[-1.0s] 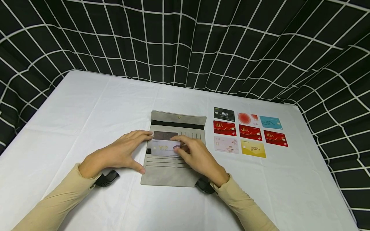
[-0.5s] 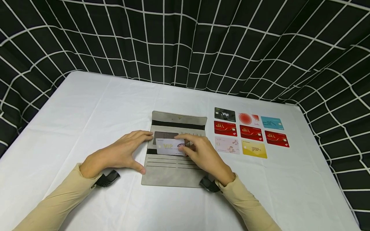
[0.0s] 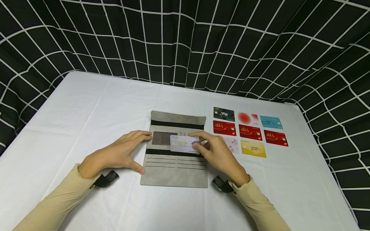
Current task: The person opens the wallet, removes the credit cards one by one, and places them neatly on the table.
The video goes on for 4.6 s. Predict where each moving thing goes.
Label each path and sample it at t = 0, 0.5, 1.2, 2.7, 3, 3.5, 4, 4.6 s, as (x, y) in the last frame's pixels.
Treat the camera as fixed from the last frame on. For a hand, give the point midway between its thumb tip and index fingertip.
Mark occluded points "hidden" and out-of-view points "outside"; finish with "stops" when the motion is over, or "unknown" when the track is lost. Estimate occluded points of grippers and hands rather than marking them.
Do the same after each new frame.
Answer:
pale lavender VIP card: (185, 144) (199, 144) (221, 145) (263, 148) (271, 148) (281, 150) (284, 152) hidden
right hand: (194, 142) (209, 141) (231, 142) (277, 144) (285, 144) (294, 145) (296, 147) unknown

